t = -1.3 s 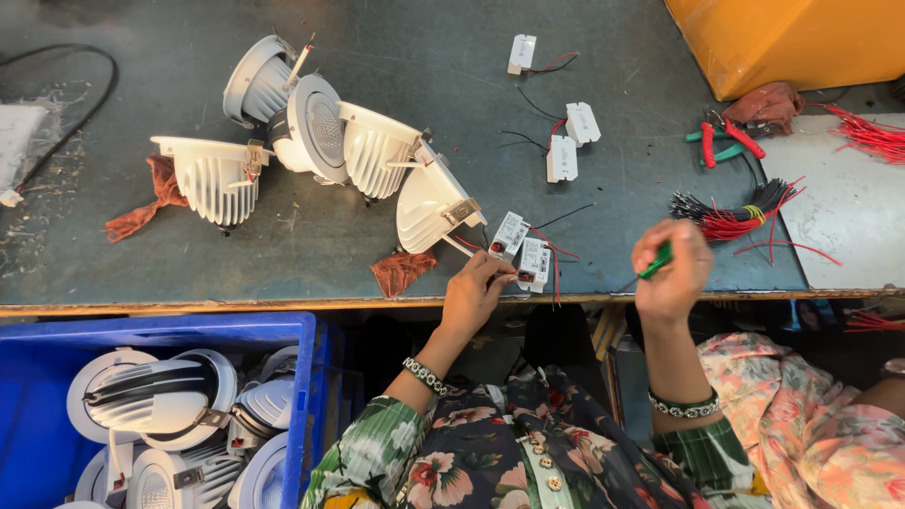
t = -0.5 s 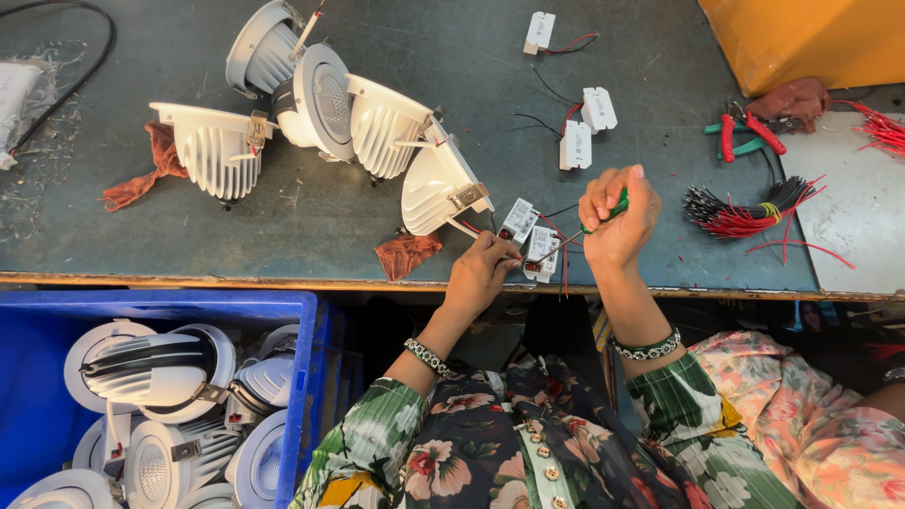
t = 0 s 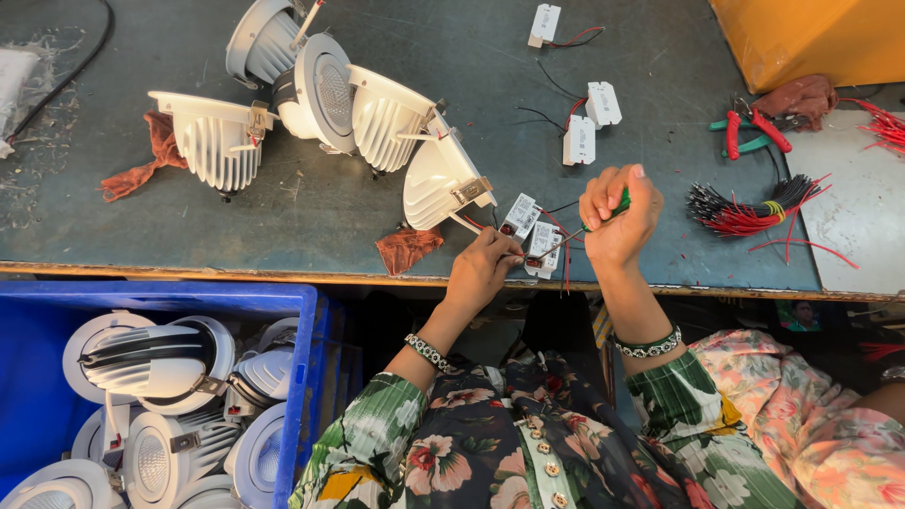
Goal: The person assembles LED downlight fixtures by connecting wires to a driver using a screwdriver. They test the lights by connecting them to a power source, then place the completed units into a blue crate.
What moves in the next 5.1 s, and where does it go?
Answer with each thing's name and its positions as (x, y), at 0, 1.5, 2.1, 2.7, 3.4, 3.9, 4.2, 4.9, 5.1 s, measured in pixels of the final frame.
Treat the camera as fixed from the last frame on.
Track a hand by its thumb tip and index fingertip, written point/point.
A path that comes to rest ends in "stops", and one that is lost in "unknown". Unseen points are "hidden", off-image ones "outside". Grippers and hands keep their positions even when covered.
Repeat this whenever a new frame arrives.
green-handled screwdriver: (591, 226) (565, 242) (561, 244) (564, 243) (563, 245) (565, 244) (565, 246) (568, 246) (575, 240)
right hand: (641, 168)/(618, 207) (609, 186)/(593, 222) (606, 188)/(591, 223) (609, 187)/(593, 223) (608, 190)/(594, 225) (612, 190)/(595, 225) (612, 192)/(597, 226) (624, 208)/(603, 236) (640, 188)/(617, 221)

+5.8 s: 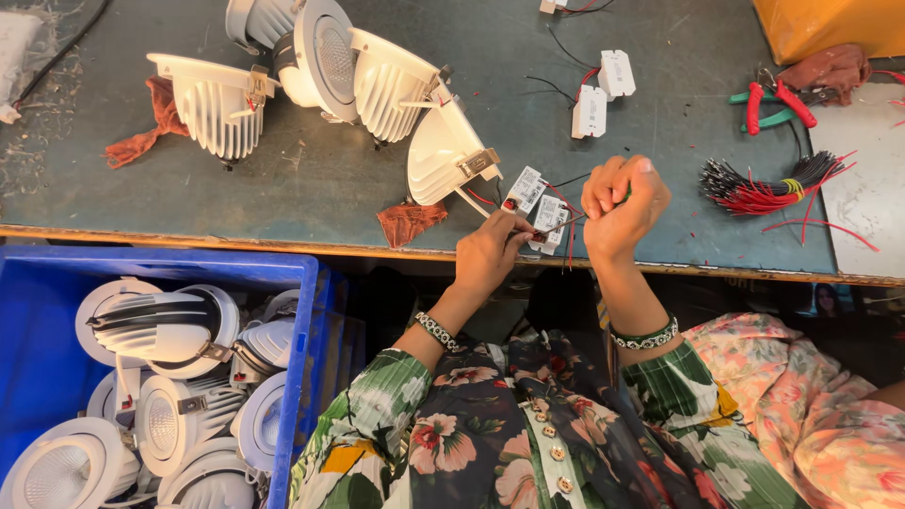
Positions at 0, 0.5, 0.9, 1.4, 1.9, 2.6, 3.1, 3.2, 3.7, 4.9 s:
green-handled screwdriver: (580, 218) (569, 226) (568, 227) (567, 228) (568, 227) (595, 206) (560, 231) (557, 231) (578, 217) (559, 230)
white LED driver: (549, 223) (547, 226) (548, 226) (547, 225) (548, 225) (542, 229) (537, 230) stops
left hand: (529, 233)/(526, 230) (516, 239)/(527, 231) (511, 241)/(526, 230) (511, 240)/(525, 228) (510, 242)/(530, 231) (519, 224)/(522, 223) stops
right hand: (646, 162)/(622, 199) (626, 177)/(607, 210) (623, 175)/(604, 209) (622, 176)/(604, 210) (624, 177)/(606, 211) (560, 209)/(565, 196) (535, 226)/(538, 220) (536, 225)/(541, 223) (550, 221)/(551, 210) (534, 227)/(537, 217)

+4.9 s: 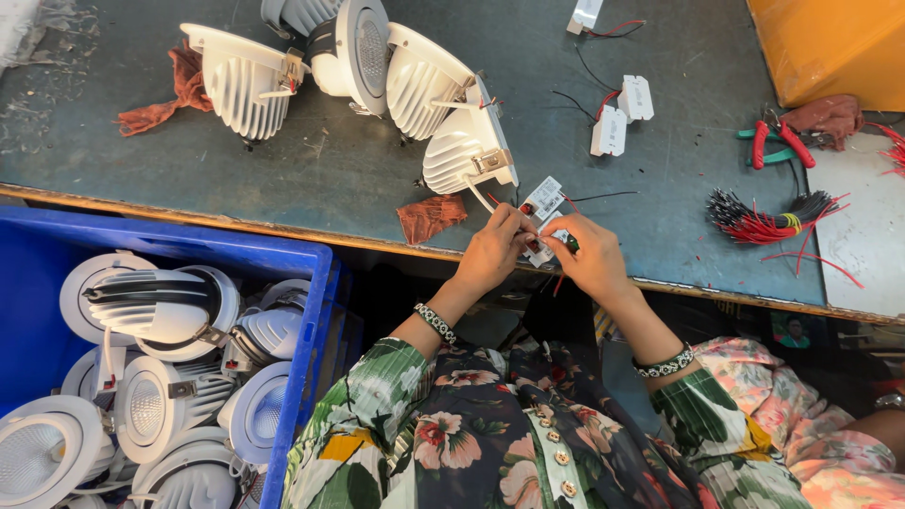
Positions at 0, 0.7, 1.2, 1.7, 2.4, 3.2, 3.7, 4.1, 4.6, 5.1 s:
right hand: (545, 238)/(550, 229) (548, 239)/(556, 224) (549, 237)/(561, 215) (547, 230)/(556, 211) (541, 234)/(559, 217) (542, 239)/(545, 232) (543, 243)/(559, 228) (544, 243)/(554, 227) (549, 242)/(559, 236) (533, 267)/(550, 231)

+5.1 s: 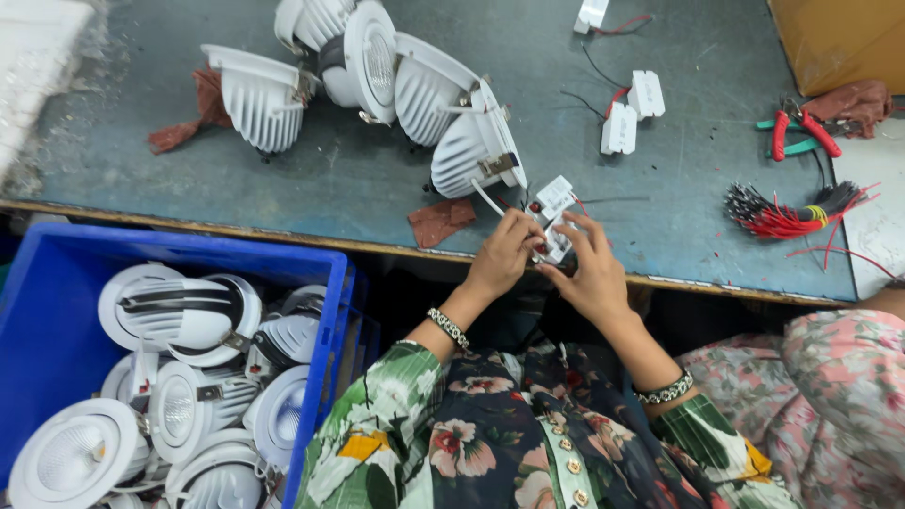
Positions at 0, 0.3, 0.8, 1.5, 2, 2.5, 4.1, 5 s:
white LED driver: (557, 240) (561, 240) (564, 238) (561, 239) (558, 244) (558, 248) (546, 242) (584, 232)
red-handled pliers: (797, 129) (797, 129) (797, 129) (797, 129) (837, 132) (749, 108) hidden hidden
left hand: (539, 240)/(539, 235) (537, 250)/(538, 245) (539, 257)/(537, 249) (537, 257)/(534, 248) (532, 250)/(528, 244) (534, 251)/(528, 246) (529, 248)/(527, 243) (561, 235)/(559, 228)
right hand: (543, 266)/(559, 230) (546, 268)/(552, 229) (550, 266)/(555, 229) (547, 267)/(553, 233) (769, 111)/(788, 112) (765, 96)/(773, 94) unknown

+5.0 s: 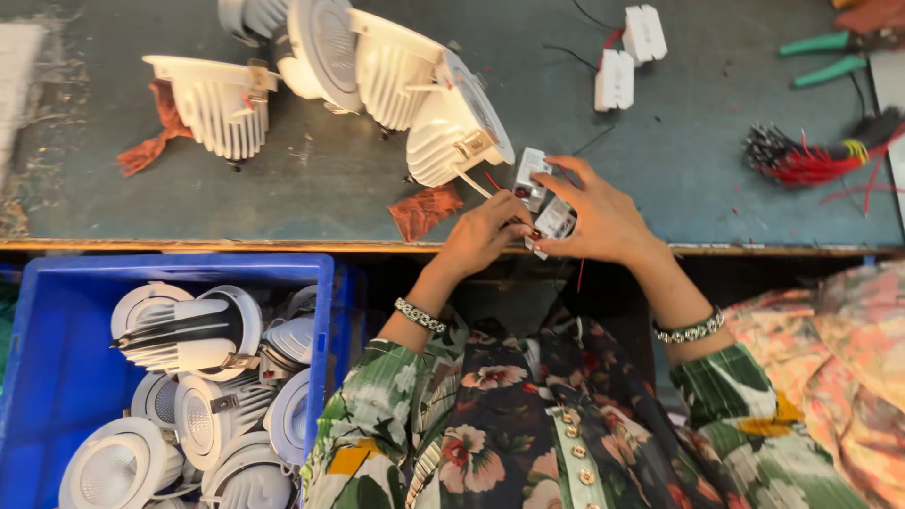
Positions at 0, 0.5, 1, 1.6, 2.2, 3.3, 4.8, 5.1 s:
green-handled screwdriver: hidden hidden hidden hidden (632, 185) (589, 192) (585, 180) (590, 179)
white LED driver: (552, 225) (541, 214) (542, 215) (541, 214) stops
right hand: (541, 251)/(536, 181) (543, 241)/(542, 198) (542, 241)/(541, 201) (543, 242)/(542, 202) (690, 143)/(654, 182) (643, 115)/(629, 169) (578, 160)/(572, 158) (581, 161)/(575, 160)

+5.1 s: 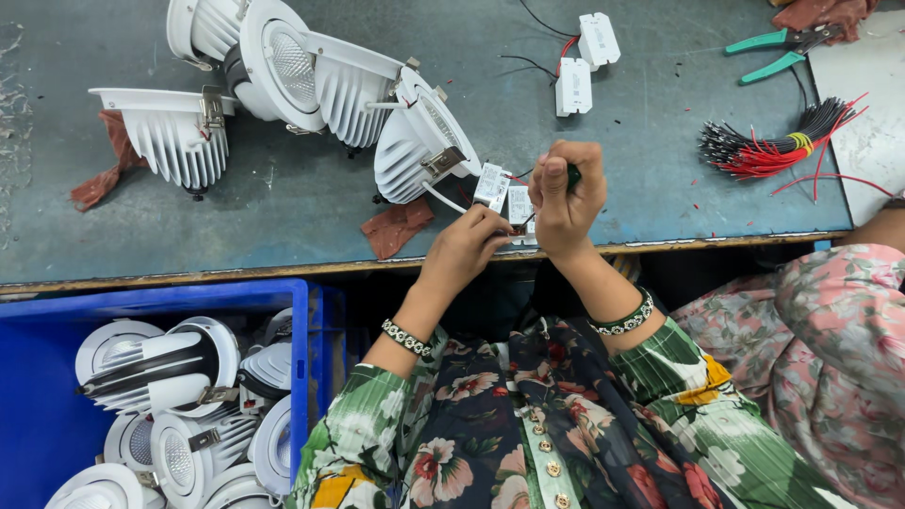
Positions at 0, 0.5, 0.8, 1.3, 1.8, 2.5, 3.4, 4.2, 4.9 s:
green-handled screwdriver: (566, 181) (567, 184) (566, 181) (580, 196) (648, 192) hidden hidden (537, 236) (539, 227)
white LED driver: (520, 212) (522, 217) (522, 217) (520, 214) (504, 225) (508, 228) (459, 230) (268, 384) hidden
white LED driver: (491, 187) (491, 187) (491, 187) (491, 187) (491, 187) (491, 187) (491, 187) (496, 206) (503, 197)
white finned LED downlight: (421, 144) (421, 144) (421, 144) (421, 144) (421, 144) (421, 144) (420, 153) (239, 298) (65, 442)
left hand: (506, 239)/(507, 228) (496, 238)/(507, 231) (500, 240)/(508, 233) (502, 235)/(506, 233) (480, 240)/(484, 230) (469, 230)/(476, 236) (398, 148)/(379, 127) (176, 317)/(167, 293) (42, 471)/outside
right hand: (554, 164)/(550, 163) (554, 164)/(551, 166) (559, 161)/(555, 164) (590, 167)/(584, 168) (630, 172)/(626, 181) (506, 269)/(533, 209) (477, 250)/(475, 223) (509, 223)/(509, 207) (514, 217)/(514, 211)

